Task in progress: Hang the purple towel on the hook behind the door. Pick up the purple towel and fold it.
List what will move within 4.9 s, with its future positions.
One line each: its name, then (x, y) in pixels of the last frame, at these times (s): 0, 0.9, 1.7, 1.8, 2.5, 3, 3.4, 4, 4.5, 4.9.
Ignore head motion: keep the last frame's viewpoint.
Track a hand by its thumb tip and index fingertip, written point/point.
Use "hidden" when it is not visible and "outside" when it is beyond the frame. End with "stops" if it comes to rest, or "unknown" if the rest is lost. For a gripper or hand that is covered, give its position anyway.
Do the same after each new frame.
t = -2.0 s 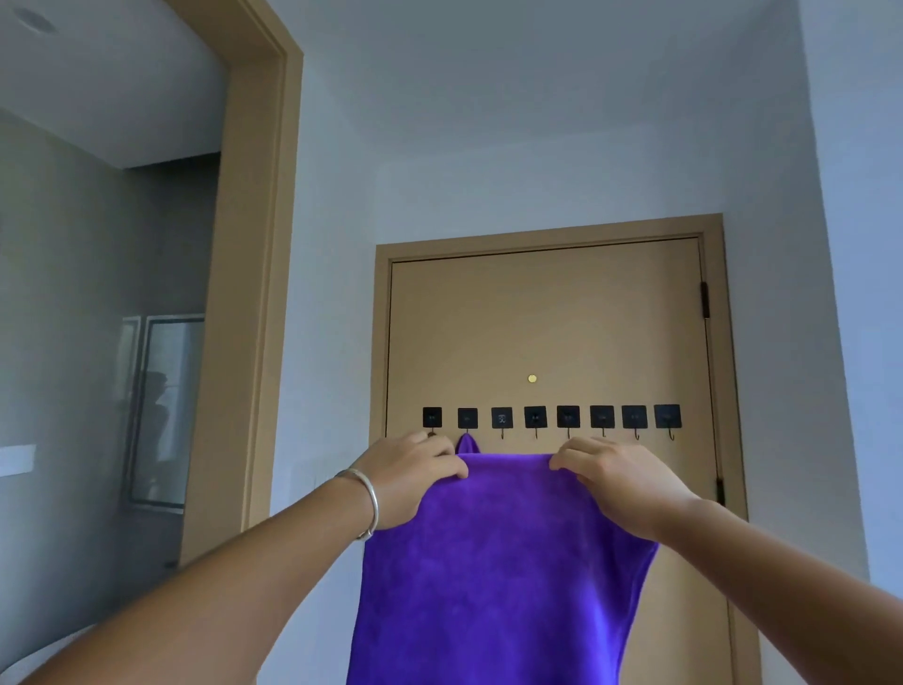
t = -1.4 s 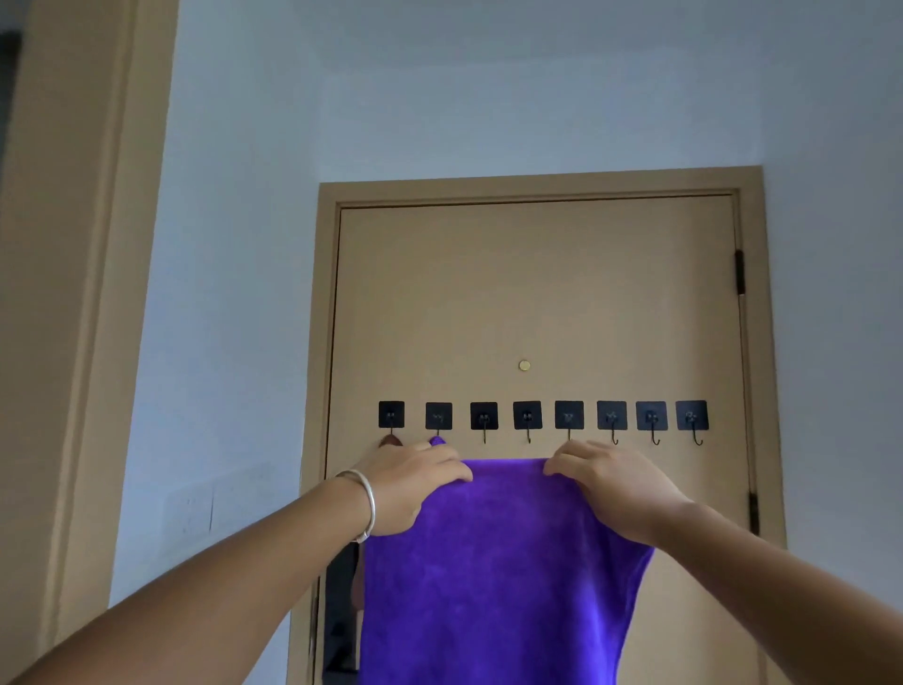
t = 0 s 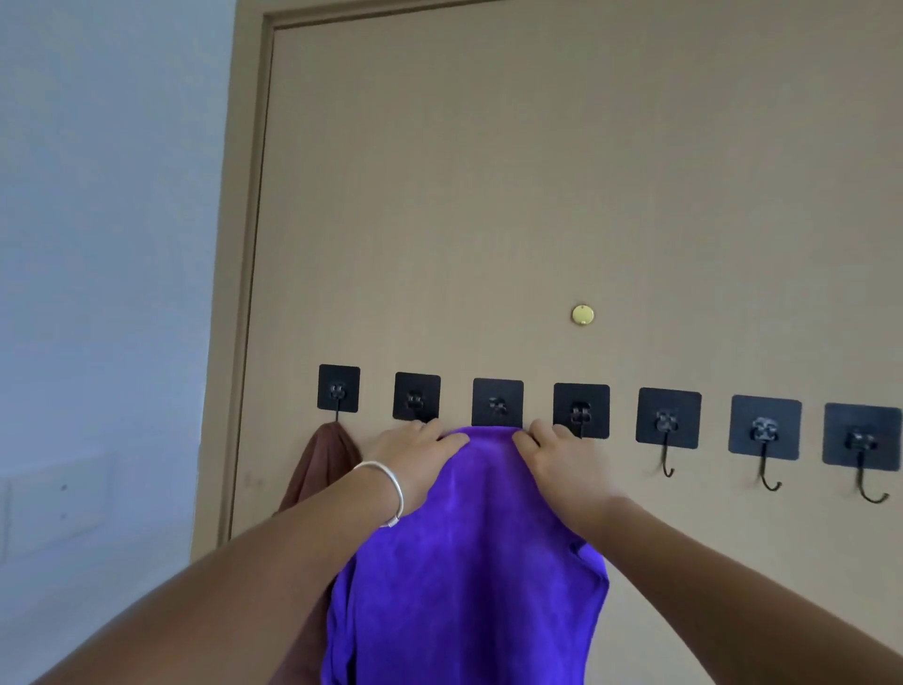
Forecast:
purple towel: (480, 565) (482, 582) (487, 540) (487, 540) hidden hidden hidden hidden hidden hidden
left hand: (411, 476)/(464, 428) (459, 531)/(468, 531) (801, 585)/(771, 485) outside/(857, 514) unknown
right hand: (539, 451)/(523, 428) (510, 554)/(497, 503) (870, 634)/outside outside unknown

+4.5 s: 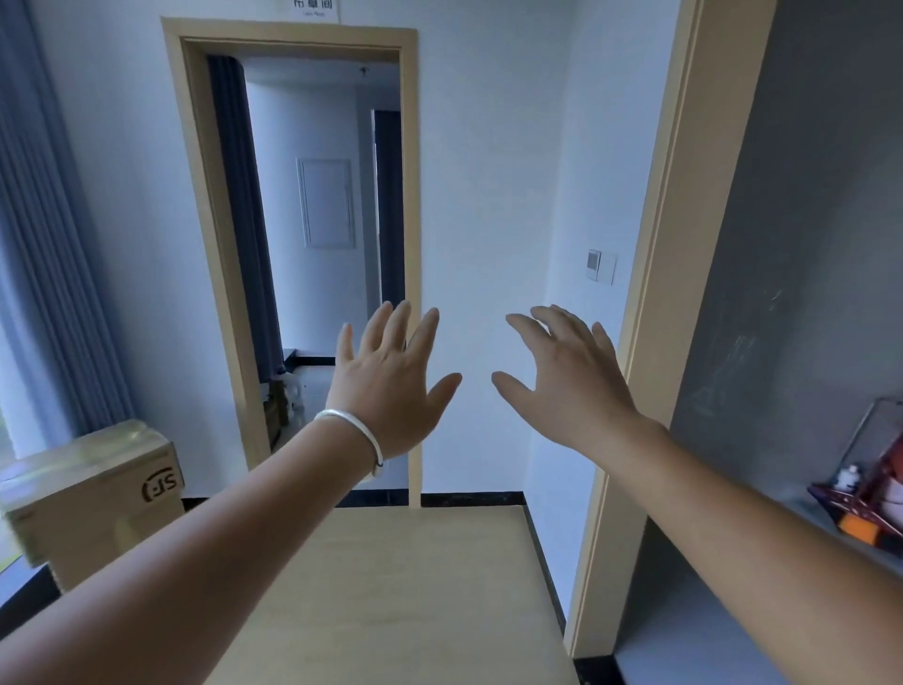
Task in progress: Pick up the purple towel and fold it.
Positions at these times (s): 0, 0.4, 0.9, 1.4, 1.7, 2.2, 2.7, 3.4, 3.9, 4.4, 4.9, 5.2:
left hand: (456, 368)/(432, 302) (489, 316)/(472, 271) (508, 290)/(494, 259) (472, 266)/(462, 244) (446, 262)/(437, 241) (385, 260)/(373, 241) (309, 264)/(291, 245) (171, 277)/(142, 255) (101, 338)/(63, 327) (122, 495)/(88, 510) (201, 592)/(189, 605) (211, 598)/(202, 611)
right hand: (498, 369)/(512, 313) (515, 313)/(526, 277) (529, 291)/(537, 265) (488, 268)/(494, 248) (459, 266)/(464, 248) (396, 259)/(395, 244) (318, 264)/(309, 248) (183, 276)/(167, 257) (118, 342)/(92, 330) (153, 476)/(128, 483) (206, 567)/(195, 573) (208, 573)/(193, 573)

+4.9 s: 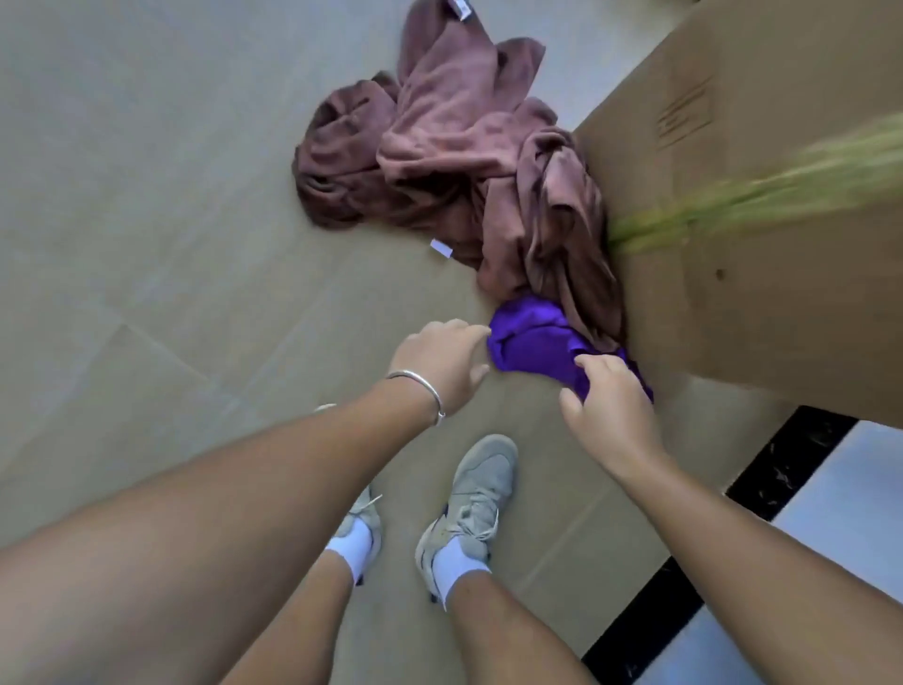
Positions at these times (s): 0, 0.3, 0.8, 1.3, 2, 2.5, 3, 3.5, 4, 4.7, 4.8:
purple towel: (550, 347) (555, 349) (554, 343) (521, 342) (377, 329) (362, 333) (133, 215) hidden hidden (114, 453) (148, 444)
left hand: (488, 361)/(486, 324) (520, 363)/(511, 337) (560, 349)/(560, 339) (459, 302)/(467, 300) (347, 334)/(335, 233) (284, 230)/(293, 225) outside unknown
right hand: (567, 391)/(579, 357) (590, 375)/(616, 346) (570, 368)/(582, 359) (547, 358)/(536, 335) (394, 298)/(378, 270) (390, 287)/(383, 280) (249, 49)/(245, 52) unknown

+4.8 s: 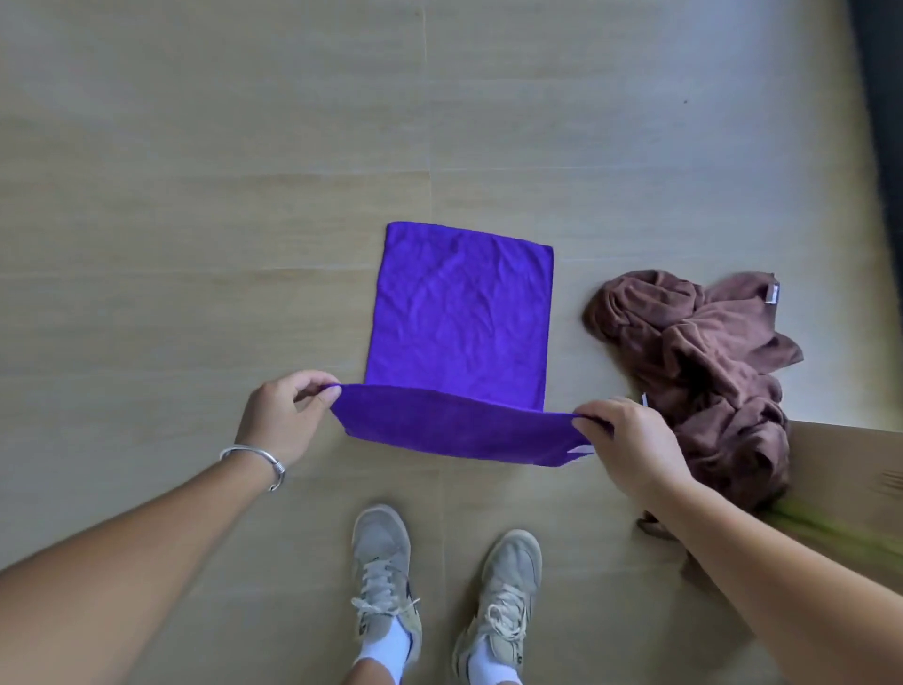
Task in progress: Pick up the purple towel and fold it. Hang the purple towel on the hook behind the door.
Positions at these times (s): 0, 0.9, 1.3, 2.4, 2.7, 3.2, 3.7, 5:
purple towel: (459, 353) (464, 320) (462, 341) (455, 367) (457, 345) (451, 339) (452, 335) hidden
left hand: (335, 394)/(341, 392) (428, 296)/(425, 260) (421, 352)/(414, 319) (398, 286)/(396, 289) (387, 257)/(387, 261) (379, 232)/(379, 224) (414, 417)/(417, 391) unknown
right hand: (579, 422)/(573, 424) (512, 294)/(521, 261) (502, 348)/(511, 311) (540, 312)/(549, 312) (543, 279)/(550, 287) (534, 252)/(546, 251) (494, 424)/(488, 401) unknown

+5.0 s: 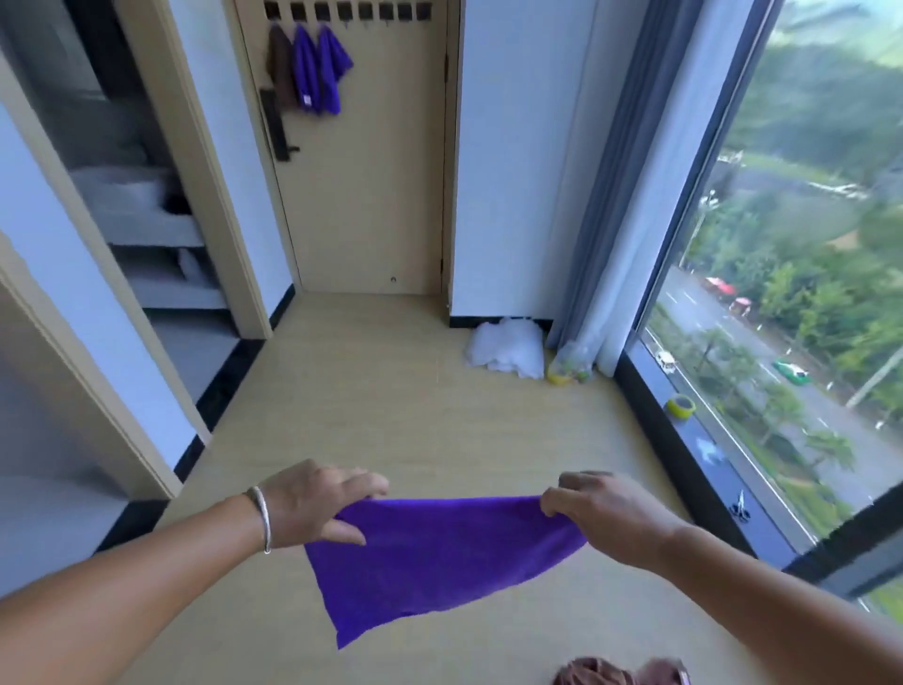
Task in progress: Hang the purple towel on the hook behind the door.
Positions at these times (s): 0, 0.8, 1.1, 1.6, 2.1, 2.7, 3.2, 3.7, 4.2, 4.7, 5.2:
purple towel: (437, 558) (270, 25) outside (273, 152) (342, 127) (303, 88) (278, 80) (294, 83) (321, 75) (333, 66) (343, 69)
left hand: (371, 538)/(380, 494) outside outside outside outside/(248, 4) (216, 8)/(248, 20) (221, 26)/(254, 33) (274, 44)/(277, 49) (287, 46)/(306, 48) (311, 41)/(330, 38) (319, 38)/(337, 35)
right hand: (583, 511)/(557, 512) outside outside outside outside (355, 10)/(330, 16) (317, 30)/(296, 29) (322, 47)/(311, 50) (350, 43)/(336, 44) (359, 36)/(344, 42) (361, 34)/(350, 33)

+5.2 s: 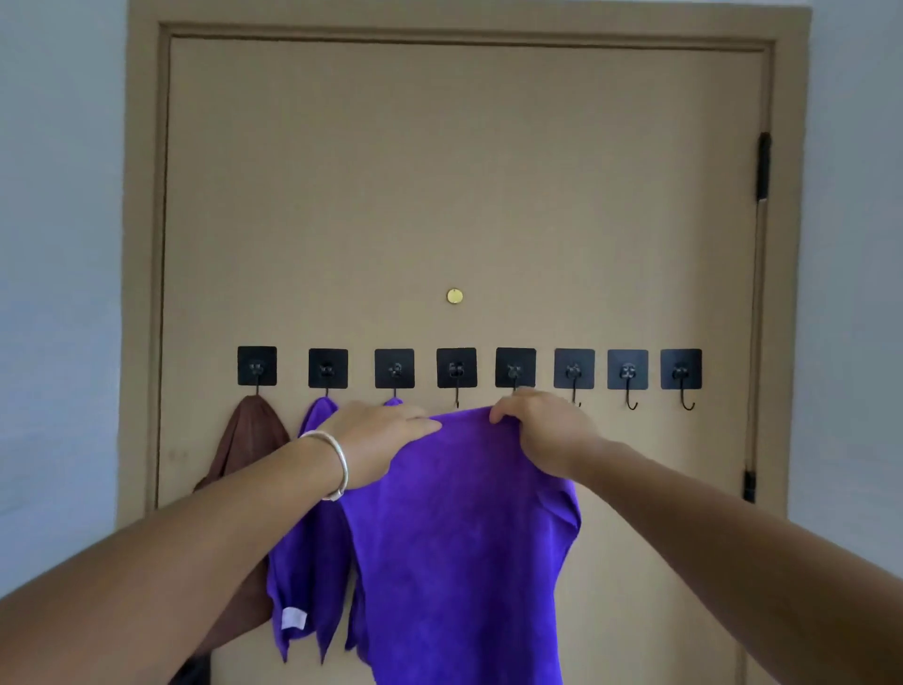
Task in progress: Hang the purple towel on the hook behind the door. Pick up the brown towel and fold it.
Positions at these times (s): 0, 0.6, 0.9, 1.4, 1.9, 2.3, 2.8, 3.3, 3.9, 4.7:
purple towel: (459, 554) (470, 482) (457, 500) (463, 504) (447, 498) (441, 463) hidden hidden hidden hidden
left hand: (375, 432)/(439, 418) (398, 399)/(438, 389) (422, 426)/(443, 416) (439, 462)/(457, 452) (431, 453)/(442, 415) (521, 525)/(524, 469) outside unknown
right hand: (532, 421)/(489, 413) (495, 395)/(480, 388) (484, 423)/(482, 428) (484, 467)/(462, 441) (485, 480)/(477, 444) (540, 532)/(564, 490) unknown

